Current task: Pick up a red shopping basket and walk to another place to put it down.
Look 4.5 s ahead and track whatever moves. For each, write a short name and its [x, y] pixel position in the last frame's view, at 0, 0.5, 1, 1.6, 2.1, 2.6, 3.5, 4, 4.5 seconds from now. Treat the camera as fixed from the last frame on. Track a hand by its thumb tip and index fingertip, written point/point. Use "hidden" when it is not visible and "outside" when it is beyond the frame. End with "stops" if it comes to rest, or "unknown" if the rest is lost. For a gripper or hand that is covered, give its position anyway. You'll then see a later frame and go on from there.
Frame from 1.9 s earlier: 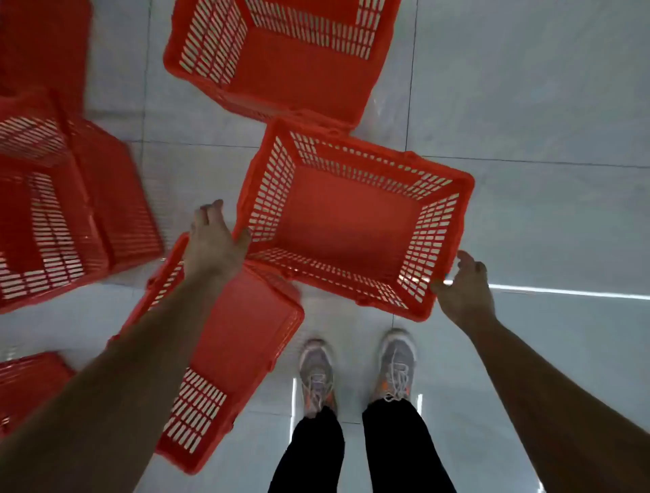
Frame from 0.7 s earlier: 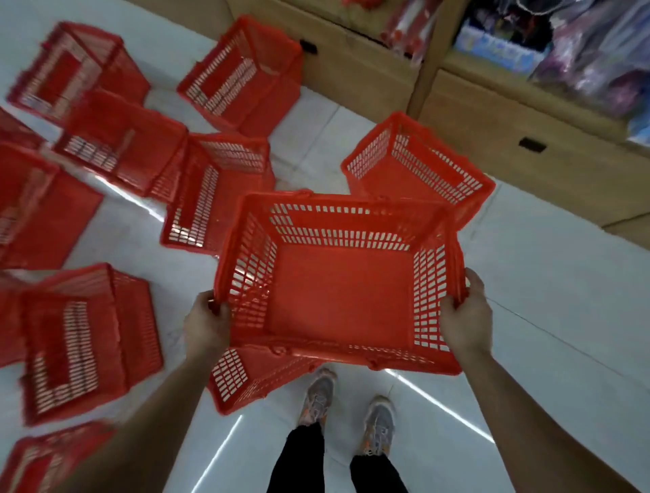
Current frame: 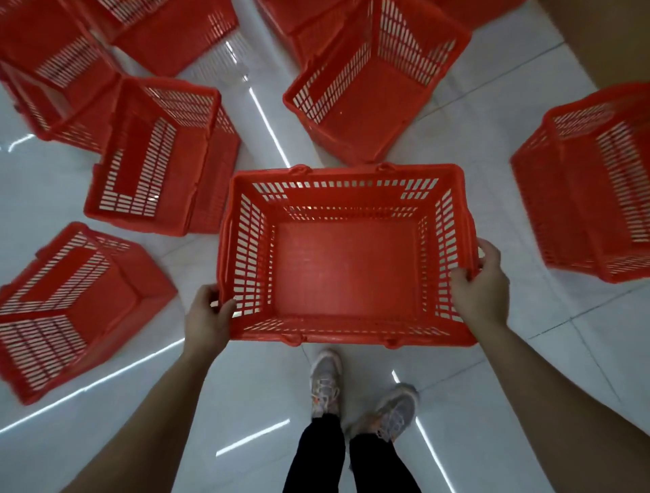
red shopping basket: [347, 254] [350, 275] [331, 286] hidden hidden outside outside outside outside
red shopping basket: [335, 276] [350, 279] [342, 291] [149, 317] outside outside [70, 311] [107, 312] [54, 285]
red shopping basket: [81, 310] [81, 310] [81, 310] [81, 310] hidden hidden hidden [157, 307] [106, 281]
left hand: [233, 300]/[224, 289] [271, 304]/[247, 294] [237, 309]/[229, 304] outside outside outside outside outside outside
right hand: [455, 265]/[476, 241] [424, 295]/[442, 276] [431, 284]/[439, 264] [135, 227]/[148, 113] unknown

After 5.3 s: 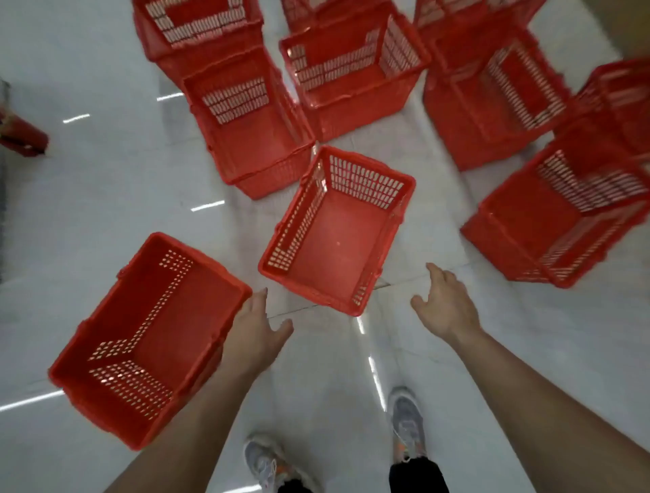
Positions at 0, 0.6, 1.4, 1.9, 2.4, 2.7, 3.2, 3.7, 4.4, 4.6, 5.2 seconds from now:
red shopping basket: outside outside outside outside outside outside outside hidden outside outside [77, 359]
left hand: [289, 321]/[268, 294] outside outside outside outside outside outside unknown
right hand: [415, 296]/[432, 264] outside outside outside outside outside outside unknown

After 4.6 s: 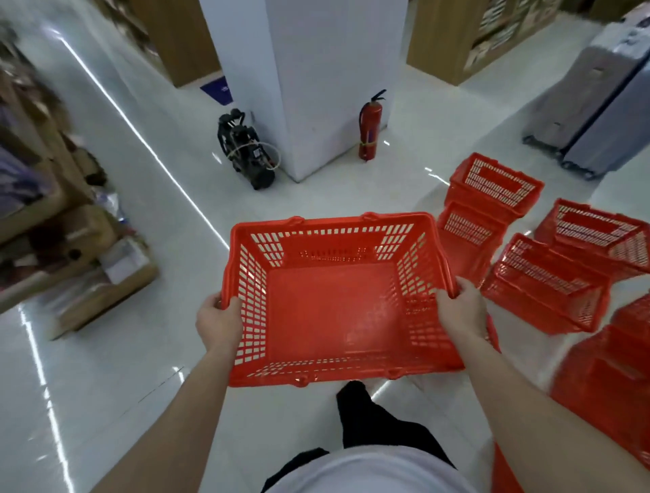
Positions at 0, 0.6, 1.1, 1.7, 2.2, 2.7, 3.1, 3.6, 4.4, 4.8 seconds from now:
red shopping basket: [340, 300] [328, 254] [334, 272] [325, 270] [325, 270] [325, 270] [325, 270] [325, 270] hidden hidden
red shopping basket: [443, 329] [443, 329] [443, 329] [443, 329] [443, 329] [434, 329] [434, 340] [425, 347] [356, 254] [330, 257]
left hand: [234, 292]/[231, 291] [271, 224]/[263, 226] [289, 257]/[281, 253] [329, 256]/[323, 249] [394, 296]/[392, 288] [396, 335]/[384, 323] [400, 320]/[400, 309] [392, 299]/[387, 298] [301, 226]/[296, 230] [272, 245]/[268, 247]
right hand: [438, 288]/[441, 281] [382, 232]/[388, 229] [369, 267]/[374, 261] [389, 272]/[399, 274] [452, 355]/[466, 364] [481, 351]/[501, 349] [475, 379]/[487, 396] [482, 381]/[488, 382] [417, 251]/[419, 246] [373, 240]/[378, 235]

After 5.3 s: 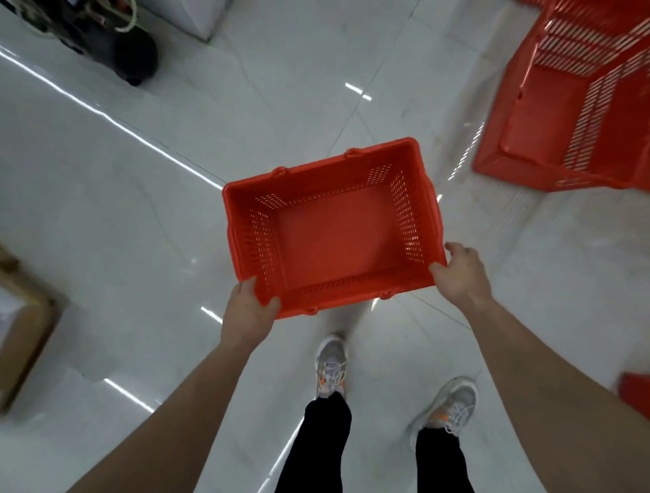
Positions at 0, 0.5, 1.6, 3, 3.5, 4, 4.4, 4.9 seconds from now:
red shopping basket: [334, 229] [283, 210] [283, 210] [283, 210] [283, 210] hidden hidden hidden
red shopping basket: [637, 391] [637, 391] [637, 391] outside outside [435, 375] [363, 281] [346, 256]
left hand: [277, 299]/[258, 280] [478, 298]/[462, 269] outside unknown
right hand: [433, 265]/[446, 250] [585, 350]/[607, 336] outside unknown

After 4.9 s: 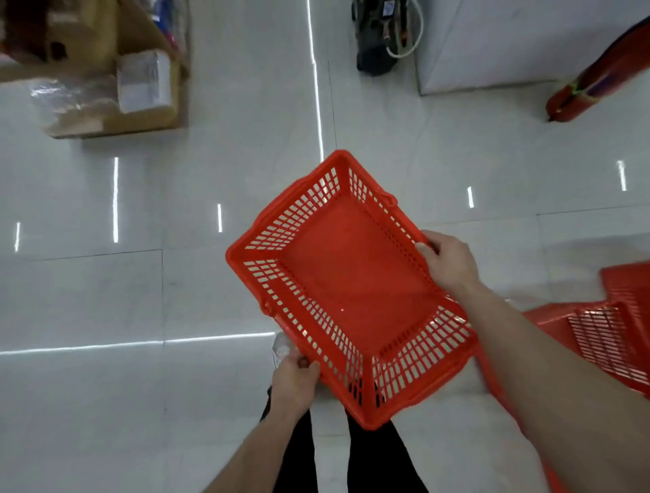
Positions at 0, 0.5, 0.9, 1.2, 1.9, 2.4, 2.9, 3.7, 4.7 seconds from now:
red shopping basket: [352, 290] [358, 271] [363, 273] [356, 273] stops
left hand: [317, 363]/[320, 357] [341, 342]/[336, 337] [340, 346]/[326, 332] [372, 314]/[347, 283] outside outside outside outside outside
right hand: [418, 244]/[414, 235] [413, 227]/[410, 219] [408, 265]/[418, 253] [467, 298]/[481, 286] outside outside outside outside outside

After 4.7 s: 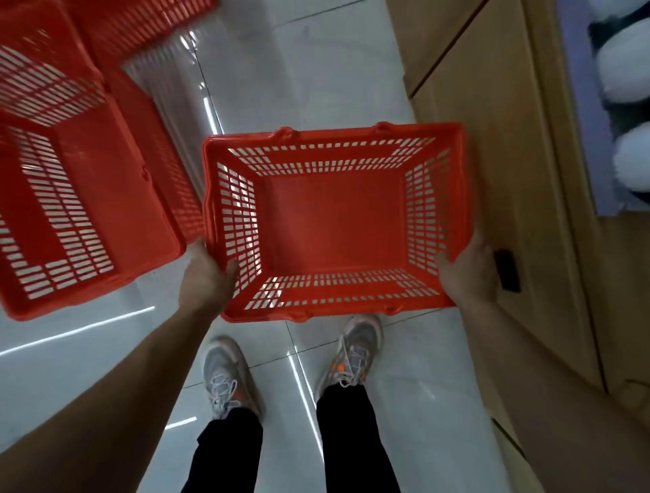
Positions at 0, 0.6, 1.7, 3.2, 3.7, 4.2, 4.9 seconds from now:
red shopping basket: [337, 222] [305, 250] hidden hidden outside outside outside
left hand: [237, 256]/[212, 240] [6, 265]/[17, 257] unknown
right hand: [440, 253]/[475, 231] [547, 289]/[556, 265] unknown

